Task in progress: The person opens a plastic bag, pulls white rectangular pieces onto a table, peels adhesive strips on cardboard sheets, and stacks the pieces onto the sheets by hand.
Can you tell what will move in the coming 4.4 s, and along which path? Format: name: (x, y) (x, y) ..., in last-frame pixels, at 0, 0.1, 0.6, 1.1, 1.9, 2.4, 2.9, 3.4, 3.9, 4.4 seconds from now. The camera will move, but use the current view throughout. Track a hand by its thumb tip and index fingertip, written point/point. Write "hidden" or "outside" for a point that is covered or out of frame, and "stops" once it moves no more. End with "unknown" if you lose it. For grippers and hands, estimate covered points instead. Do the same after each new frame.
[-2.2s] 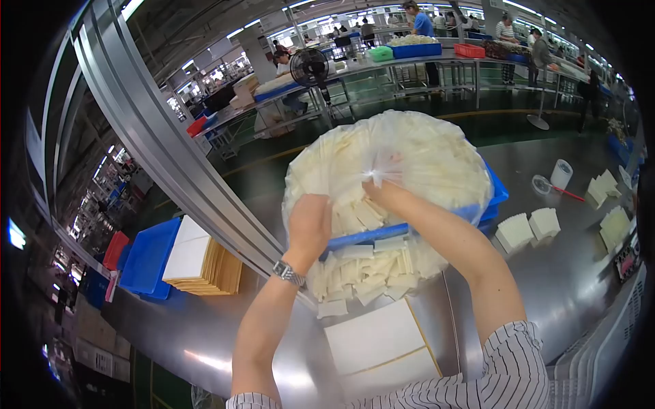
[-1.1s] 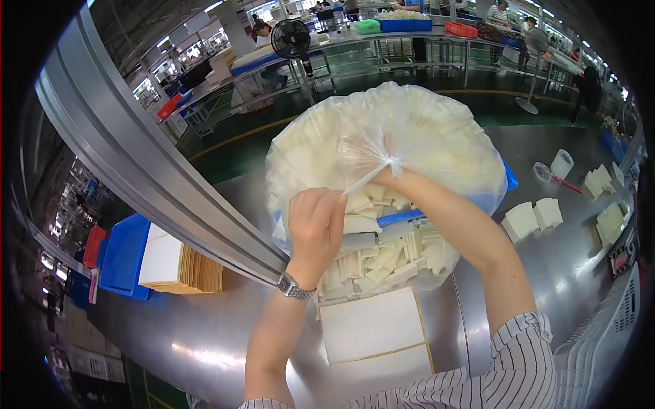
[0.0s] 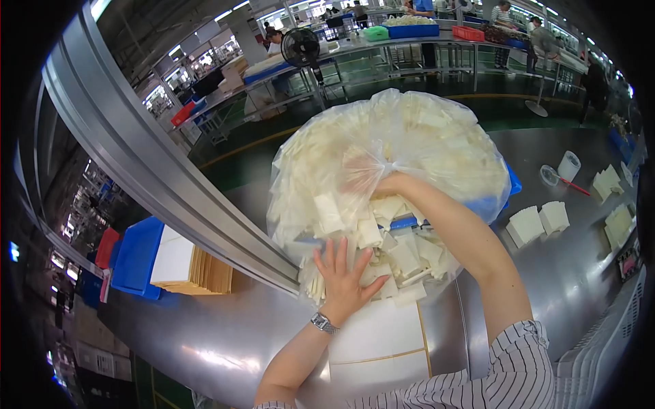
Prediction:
clear plastic bag of white packets: (389, 164) (391, 161) (394, 164) (397, 171) (386, 187) stops
label sheet with yellow backing: (379, 350) (379, 350) (379, 350) (379, 350) (393, 393) (402, 391) (396, 385) stops
small white packet: hidden hidden hidden (432, 330) (432, 330) (454, 362) (447, 282) (454, 299) stops
small white packet: hidden hidden hidden hidden (263, 348) (263, 348) (263, 348) (293, 330) (303, 329) (303, 329)
left hand: (385, 278)/(372, 249) (387, 280)/(375, 250) (393, 291)/(387, 260) (376, 334)/(381, 314) (387, 378)/(383, 358) (396, 373)/(381, 345) (368, 372)/(357, 364) (322, 358)/(306, 336) outside/(403, 389) unknown
right hand: (354, 193)/(346, 186) (348, 183)/(336, 175) (349, 212)/(336, 206) (352, 277)/(344, 250) (387, 321)/(372, 296) (441, 355)/(444, 334) (439, 292)/(449, 285) outside unknown

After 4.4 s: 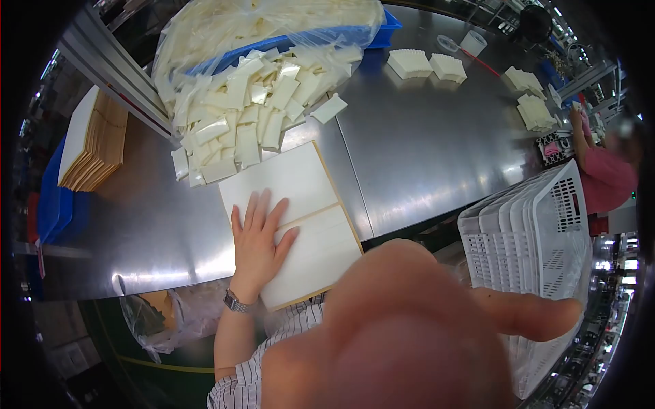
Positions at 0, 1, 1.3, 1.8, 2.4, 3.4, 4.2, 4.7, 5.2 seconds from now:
white adhesive label: hidden hidden hidden hidden (305, 153) (301, 199) (269, 245) stops
small white packet: hidden hidden hidden hidden (189, 180) (276, 245) stops

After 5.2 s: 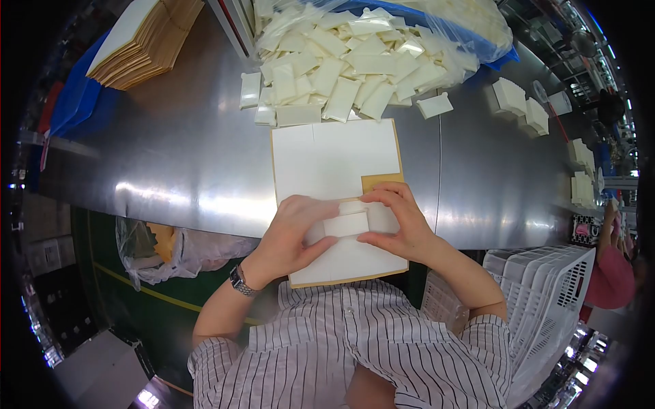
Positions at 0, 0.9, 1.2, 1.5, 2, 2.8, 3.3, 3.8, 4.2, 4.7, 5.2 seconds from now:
white adhesive label: hidden (388, 126) (433, 149) (402, 191) (409, 185) (398, 177) (357, 226) (352, 224) stops
small white packet: (298, 115) (298, 115) (298, 115) (302, 104) (239, 169) (352, 222) (353, 226) (351, 224) (353, 224) stops
left hand: (329, 241)/(336, 204) (334, 240)/(357, 218) (310, 170)/(335, 141) (297, 127)/(326, 107) (235, 190)/(234, 172) (341, 242)/(341, 195) (332, 239)/(333, 194) (333, 239)/(335, 197) (336, 242)/(338, 223) (336, 239)/(351, 220) (340, 243)/(353, 222)
right hand: (363, 242)/(365, 200) (392, 148)/(388, 127) (451, 143)/(440, 131) (406, 199)/(406, 176) (406, 188)/(414, 161) (393, 198)/(403, 179) (362, 239)/(361, 217) (359, 237)/(355, 216) (362, 236)/(359, 209) (375, 229)/(370, 212) (450, 95)/(449, 85)

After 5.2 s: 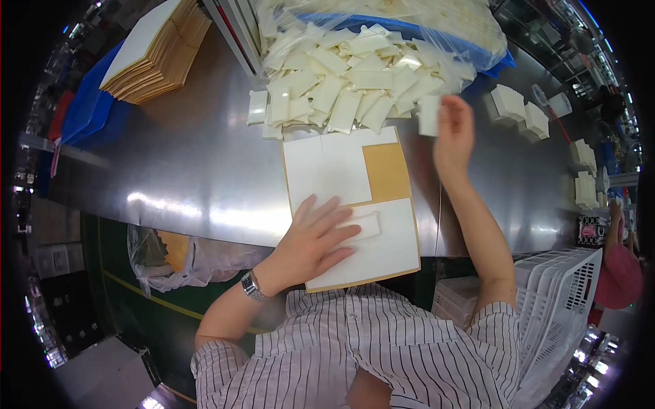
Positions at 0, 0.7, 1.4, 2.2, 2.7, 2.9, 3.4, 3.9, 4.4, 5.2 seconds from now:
white adhesive label: (429, 116) (407, 188) (396, 184) (363, 233) (358, 231) (357, 231) (358, 229) stops
white adhesive label: hidden hidden hidden hidden hidden hidden hidden hidden (387, 131) (400, 165)
small white packet: (272, 131) (262, 132) (361, 227) (360, 233) (357, 231) (357, 231) (358, 229) stops
left hand: (344, 250)/(355, 230) (265, 146)/(254, 132) (352, 248)/(359, 237) (344, 247)/(342, 218) (344, 246)/(343, 218) (344, 245)/(348, 227) (344, 247)/(351, 229) (343, 248)/(362, 234) (346, 244)/(363, 230) (310, 170)/(309, 149)
right hand: (445, 106)/(444, 96) (403, 195)/(412, 167) (392, 206)/(405, 195) (372, 245)/(374, 228) (366, 243)/(366, 227) (364, 246)/(367, 230) (372, 241)/(378, 206) (377, 199)/(369, 187) (391, 146)/(383, 142) (418, 164)/(411, 158)

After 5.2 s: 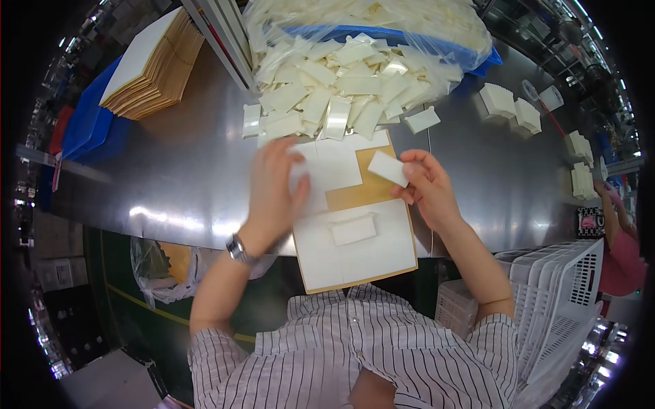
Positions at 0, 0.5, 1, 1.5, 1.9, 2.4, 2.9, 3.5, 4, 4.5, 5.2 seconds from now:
white adhesive label: (389, 169) (381, 191) (378, 189) (379, 188) (377, 190) (355, 234) (354, 233) (354, 230) stops
small white packet: hidden (247, 161) (344, 230) (356, 232) (356, 231) (353, 234) (353, 233) (354, 230) stops
left hand: (303, 179)/(300, 159) (253, 166)/(243, 152) (328, 234)/(327, 227) (352, 249)/(349, 221) (346, 249)/(343, 221) unknown
right hand: (407, 167)/(400, 162) (393, 209)/(402, 207) (386, 211)/(394, 209) (385, 209)/(392, 204) (388, 209)/(389, 198) (367, 246)/(364, 225) (366, 244)/(361, 225) (372, 238)/(371, 216) (372, 239)/(370, 220) (362, 209)/(354, 193) (414, 161)/(399, 154)

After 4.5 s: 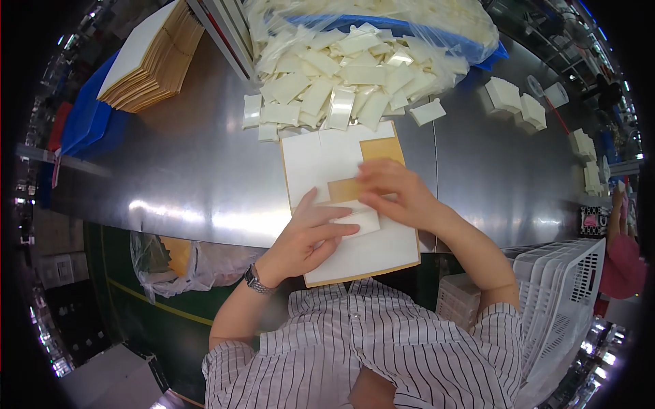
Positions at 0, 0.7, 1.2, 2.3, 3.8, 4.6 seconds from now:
white adhesive label: hidden (401, 159) (410, 183) (371, 217) (352, 216) (360, 215)
small white packet: hidden hidden (264, 162) (348, 221) (352, 216) (360, 215)
left hand: (332, 239)/(354, 231) (275, 131)/(283, 113) (262, 172)/(268, 158) (344, 240)/(340, 206) (340, 235)/(359, 221) (344, 236)/(365, 221)
right hand: (366, 202)/(358, 185) (421, 154)/(405, 147) (400, 195)/(414, 173) (382, 228)/(384, 208) (376, 220)/(372, 206) (354, 146)/(348, 129)

